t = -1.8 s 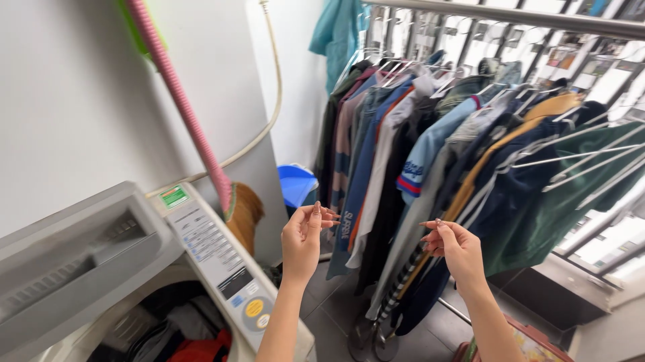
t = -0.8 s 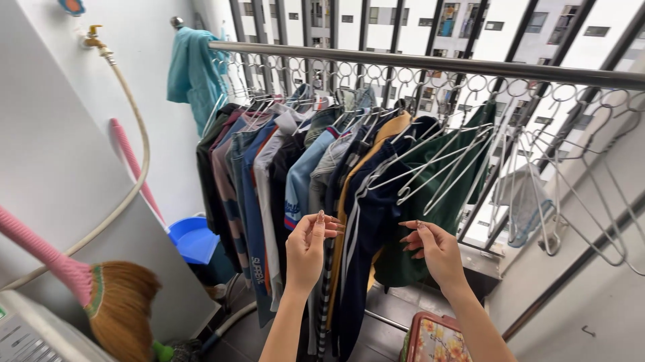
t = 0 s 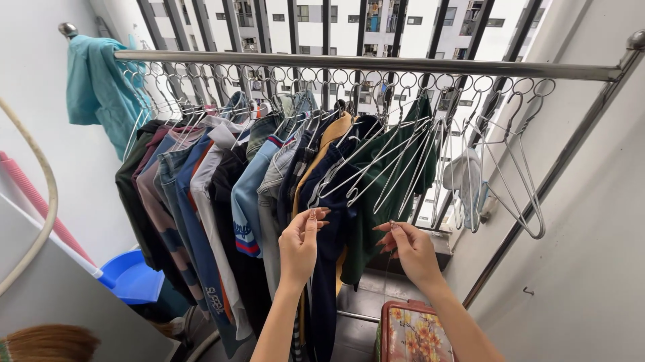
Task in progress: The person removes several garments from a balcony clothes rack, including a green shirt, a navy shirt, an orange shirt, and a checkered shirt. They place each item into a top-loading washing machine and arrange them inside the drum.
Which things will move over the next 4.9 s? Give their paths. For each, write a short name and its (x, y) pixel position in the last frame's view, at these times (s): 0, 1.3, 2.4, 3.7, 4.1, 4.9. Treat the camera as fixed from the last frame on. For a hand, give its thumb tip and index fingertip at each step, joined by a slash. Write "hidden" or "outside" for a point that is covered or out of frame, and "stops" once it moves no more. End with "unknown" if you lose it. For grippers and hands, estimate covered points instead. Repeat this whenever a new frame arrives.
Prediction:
navy garment with white stripes: (333, 216) (333, 216) (342, 188) (320, 215) (318, 211) (314, 193)
left hand: (314, 214)/(323, 209) (353, 207)/(353, 190) (326, 192)/(324, 171) (280, 186)/(299, 165) (279, 187)/(295, 166) (339, 201)/(340, 191)
right hand: (393, 226)/(379, 229) (355, 173)/(362, 166) (344, 164)/(354, 177) (354, 161)/(355, 172) (355, 160)/(355, 174) (355, 154)/(359, 167)

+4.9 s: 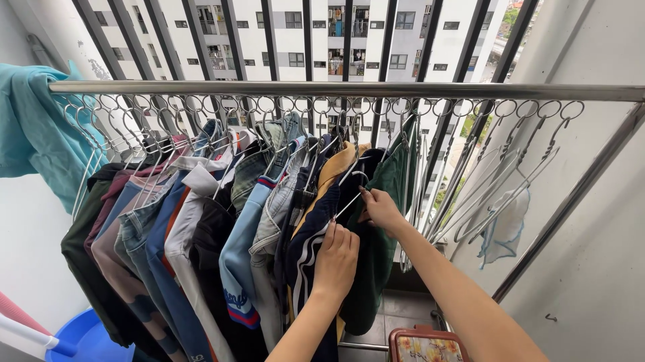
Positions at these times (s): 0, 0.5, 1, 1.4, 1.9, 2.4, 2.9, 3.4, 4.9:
dark green shirt: (378, 241) (386, 250) (384, 275) (383, 287) (369, 295) (367, 302) (381, 293) (382, 319) (386, 348)
navy garment with white stripes: (317, 236) (313, 238) (322, 238) (329, 232) (331, 234) (352, 240) stops
left hand: (350, 247)/(350, 234) (333, 258)/(331, 234) (368, 237)/(356, 226) (385, 249)/(363, 251) (376, 253)/(365, 256) (373, 269)/(362, 285) (375, 289)/(360, 304) (384, 215)/(388, 211) (359, 208)/(377, 194)
right hand: (362, 188)/(367, 203) (374, 195)/(369, 207) (373, 204)/(372, 222) (373, 212)/(374, 232) (369, 214)/(373, 236) (370, 201)/(381, 191) (370, 211)/(393, 218) (368, 237)/(380, 235) (366, 285)/(369, 279)

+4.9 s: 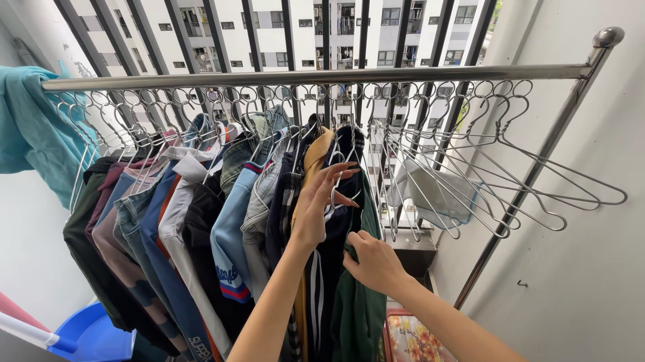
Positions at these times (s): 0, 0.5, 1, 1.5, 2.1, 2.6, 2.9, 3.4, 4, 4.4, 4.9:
dark green shirt: (361, 297) (351, 304) (359, 301) (379, 296) (402, 308) (426, 314) (435, 319) (475, 358) (464, 355) (415, 347) (416, 344)
left hand: (331, 175)/(348, 164) (327, 169)/(350, 164) (338, 204)/(345, 197) (332, 244)/(336, 229) (351, 278)/(347, 279) (352, 224)/(350, 238) (366, 212)/(359, 223) (483, 267)/(451, 234) (443, 260)/(442, 241) (401, 252)/(389, 239) (288, 283)/(268, 278)
right hand: (347, 254)/(350, 249) (347, 250)/(349, 244) (371, 233)/(369, 237) (412, 212)/(419, 203) (472, 203)/(477, 198) (519, 216)/(534, 219) (518, 244)/(528, 247) (479, 239)/(475, 236) (450, 312)/(492, 237) (394, 319)/(401, 313) (412, 311)/(404, 288)

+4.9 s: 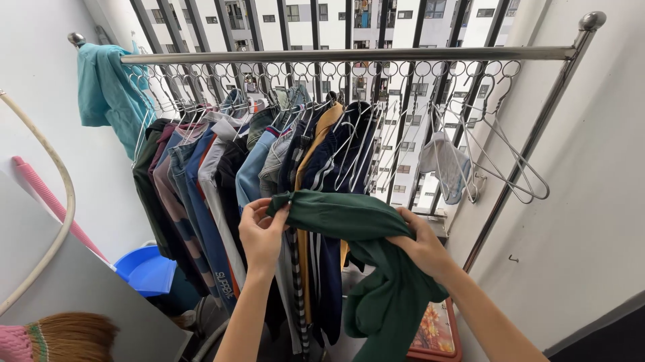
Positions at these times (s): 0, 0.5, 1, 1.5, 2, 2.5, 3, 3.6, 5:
dark green shirt: (383, 261) (383, 276) (369, 275) (340, 240) (307, 243) (354, 248) (359, 253) (298, 305) outside
left hand: (287, 205)/(273, 202) (386, 272)/(346, 185) (383, 229)/(368, 206) (311, 188)/(307, 178) (252, 172)/(254, 179) (294, 213)/(290, 207) (317, 227)/(315, 222) (235, 290)/(231, 280) outside
right hand: (385, 239)/(379, 221) (380, 230)/(363, 222) (369, 219)/(356, 191) (334, 284)/(365, 211) (338, 280)/(339, 278) (416, 219)/(402, 220) (404, 226)/(394, 219) (338, 256)/(337, 240) outside

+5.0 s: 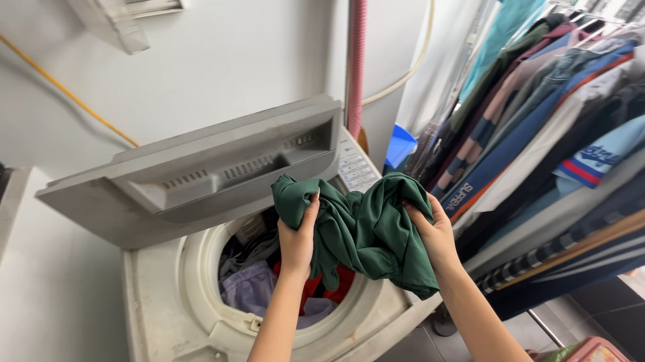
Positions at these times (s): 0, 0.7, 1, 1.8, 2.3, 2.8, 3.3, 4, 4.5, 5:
dark green shirt: (361, 229) (297, 262) (298, 270) (320, 289) (319, 283) (325, 290) (324, 282) (323, 286) (319, 288) (319, 288)
left hand: (324, 197)/(309, 187) (268, 241)/(254, 236) (276, 250)/(254, 246) (294, 291)/(292, 291) (308, 286)/(292, 268) (332, 299)/(325, 300) (316, 291)/(314, 306) (302, 280)/(306, 278) (258, 271)/(263, 261) (212, 284)/(221, 267)
right hand: (403, 205)/(410, 191) (315, 237)/(327, 215) (310, 248)/(313, 227) (337, 259)/(322, 258) (341, 250)/(333, 229) (340, 263)/(333, 255) (328, 246)/(320, 242) (334, 240)/(324, 237) (339, 224)/(329, 220) (369, 238)/(356, 230)

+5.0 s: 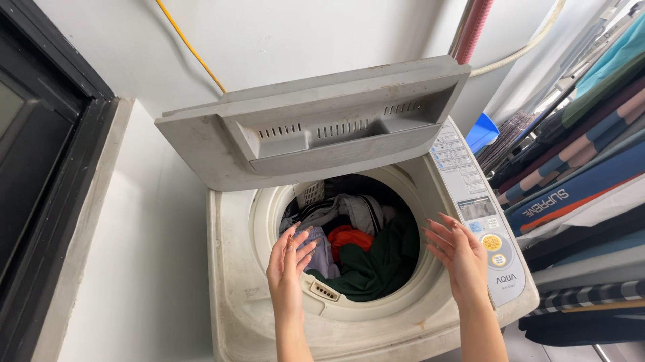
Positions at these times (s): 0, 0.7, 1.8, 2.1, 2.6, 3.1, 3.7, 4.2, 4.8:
navy garment with white stripes: (590, 327) (590, 327) (590, 327) (590, 327) (590, 327) (590, 327) (590, 327) outside outside
left hand: (290, 242)/(297, 226) (368, 201)/(373, 186) outside outside outside outside outside outside outside
right hand: (456, 228)/(440, 217) (548, 230)/(529, 221) outside outside outside outside outside outside outside

